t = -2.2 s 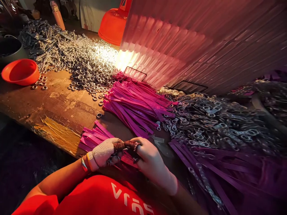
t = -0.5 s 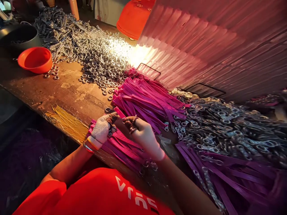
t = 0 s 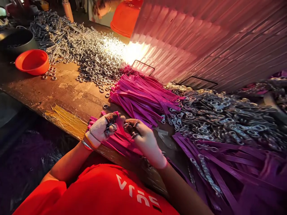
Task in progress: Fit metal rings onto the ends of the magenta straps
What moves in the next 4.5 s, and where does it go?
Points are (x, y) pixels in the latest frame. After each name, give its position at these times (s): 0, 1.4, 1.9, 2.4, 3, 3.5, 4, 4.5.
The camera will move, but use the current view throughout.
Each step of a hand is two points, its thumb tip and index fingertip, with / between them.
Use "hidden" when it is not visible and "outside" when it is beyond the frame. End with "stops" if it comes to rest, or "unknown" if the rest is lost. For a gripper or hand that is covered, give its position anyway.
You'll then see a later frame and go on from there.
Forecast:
magenta strap: (117, 117) (137, 143) (120, 139) hidden hidden hidden hidden hidden
metal ring clasp: (126, 125) (150, 140) (151, 151) hidden hidden hidden hidden hidden
metal ring clasp: hidden hidden hidden (171, 109) (144, 129) (141, 135) (137, 137) (130, 117)
left hand: (118, 115)/(119, 117) (126, 139)/(127, 141) (105, 103)/(106, 103) (115, 95)/(118, 94) (144, 136)/(145, 127) (139, 137)/(134, 144) (138, 135)/(132, 141) (125, 117)/(125, 120)
right hand: (128, 128)/(123, 125) (155, 149)/(151, 150) (168, 156)/(161, 153) (177, 113)/(174, 113) (150, 136)/(143, 127) (146, 139)/(141, 129) (142, 142)/(135, 140) (134, 120)/(131, 121)

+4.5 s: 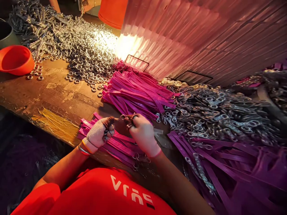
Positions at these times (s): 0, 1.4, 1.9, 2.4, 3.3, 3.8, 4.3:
magenta strap: hidden (116, 129) (121, 152) (122, 144) (123, 136) (123, 134) (119, 139)
metal ring clasp: (123, 118) (127, 147) (128, 147) (125, 143) (132, 139) (135, 146) (154, 153)
left hand: (116, 121)/(118, 123) (116, 125)/(116, 130) (127, 146)/(117, 154) (125, 145)/(121, 152) (131, 141)/(129, 146) (131, 147)/(132, 152) (122, 122)/(122, 127)
right hand: (126, 122)/(125, 123) (133, 152)/(125, 146) (134, 150)/(132, 154) (137, 150)/(129, 146) (139, 143)/(133, 136) (140, 148)/(138, 150) (172, 121)/(173, 122)

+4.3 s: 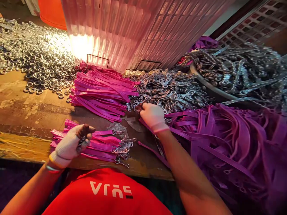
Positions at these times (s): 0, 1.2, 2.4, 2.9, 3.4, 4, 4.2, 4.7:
magenta strap: hidden hidden hidden (106, 111) (102, 114) (89, 124) (88, 125) (89, 132)
metal ring clasp: (138, 108) (107, 141) (113, 122) (124, 137) (119, 129) (115, 134) (112, 133) (111, 140)
left hand: (90, 125)/(94, 130) (102, 142)/(106, 142) (97, 131)/(100, 129) (119, 125)/(119, 126) (117, 125)/(115, 127) (109, 142)/(112, 142) (111, 137)/(109, 143) (108, 142)/(110, 146)
right hand: (138, 111)/(140, 111) (109, 143)/(106, 144) (116, 121)/(113, 120) (128, 140)/(124, 135) (131, 139)/(121, 128) (122, 141)/(118, 140) (122, 144)/(116, 138) (116, 148)/(115, 146)

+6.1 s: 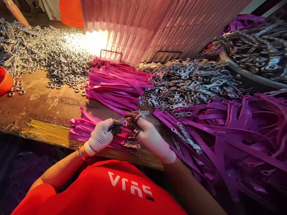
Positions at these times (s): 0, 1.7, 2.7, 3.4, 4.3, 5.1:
magenta strap: hidden (116, 101) (118, 110) (110, 110) (108, 124) (104, 122)
metal ring clasp: (124, 124) (146, 115) (123, 126) (121, 125) (130, 130) (134, 134)
left hand: (121, 128)/(122, 125) (137, 115)/(135, 115) (121, 127)/(118, 133) (118, 128)/(118, 131) (103, 123)/(104, 121) (125, 124)/(120, 132)
right hand: (130, 125)/(124, 118) (147, 123)/(141, 118) (125, 129)/(125, 134) (125, 133)/(120, 125) (132, 136)/(131, 137) (154, 113)/(147, 110)

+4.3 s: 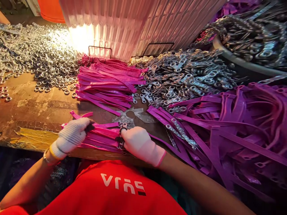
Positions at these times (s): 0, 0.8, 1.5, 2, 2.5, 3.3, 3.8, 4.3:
magenta strap: hidden (100, 105) (100, 105) (100, 105) (97, 107) (98, 121) (97, 123) (98, 127)
metal ring clasp: (121, 133) (126, 137) hidden hidden hidden hidden hidden hidden
metal ring clasp: hidden (141, 110) (119, 143) (117, 134) (125, 121) (118, 135) (115, 139) (124, 139)
left hand: (94, 127)/(96, 125) (115, 127)/(112, 136) (119, 142)/(116, 148) (117, 126)/(114, 132) (116, 119)/(117, 120) (116, 140)/(115, 143) (113, 143)/(111, 149) unknown
right hand: (126, 138)/(125, 138) (146, 112)/(139, 109) (125, 145)/(124, 144) (120, 138)/(121, 140) (131, 127)/(123, 118) (124, 140)/(121, 140) (124, 144)/(121, 142) (126, 139)/(129, 138)

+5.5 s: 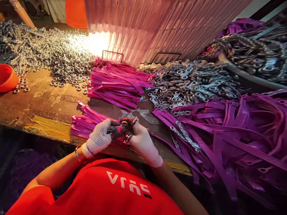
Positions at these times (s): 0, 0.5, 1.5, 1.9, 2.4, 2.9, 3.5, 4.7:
magenta strap: hidden hidden (116, 101) (107, 102) (116, 109) (116, 111) (114, 112) (107, 118)
metal ring clasp: (120, 126) (124, 134) (142, 113) (128, 116) (124, 124) (119, 126) (121, 125) (129, 131)
left hand: (122, 131)/(119, 127) (121, 133)/(118, 138) (130, 109)/(127, 108) (127, 110)/(125, 118) (122, 126)/(118, 133) (120, 128)/(119, 132) (121, 125)/(115, 133) (106, 124)/(111, 124)
right hand: (122, 129)/(119, 122) (127, 135)/(125, 139) (144, 112)/(140, 111) (134, 122)/(126, 113) (128, 130)/(126, 131) (123, 130)/(118, 124) (126, 130)/(127, 134) (133, 137)/(133, 137)

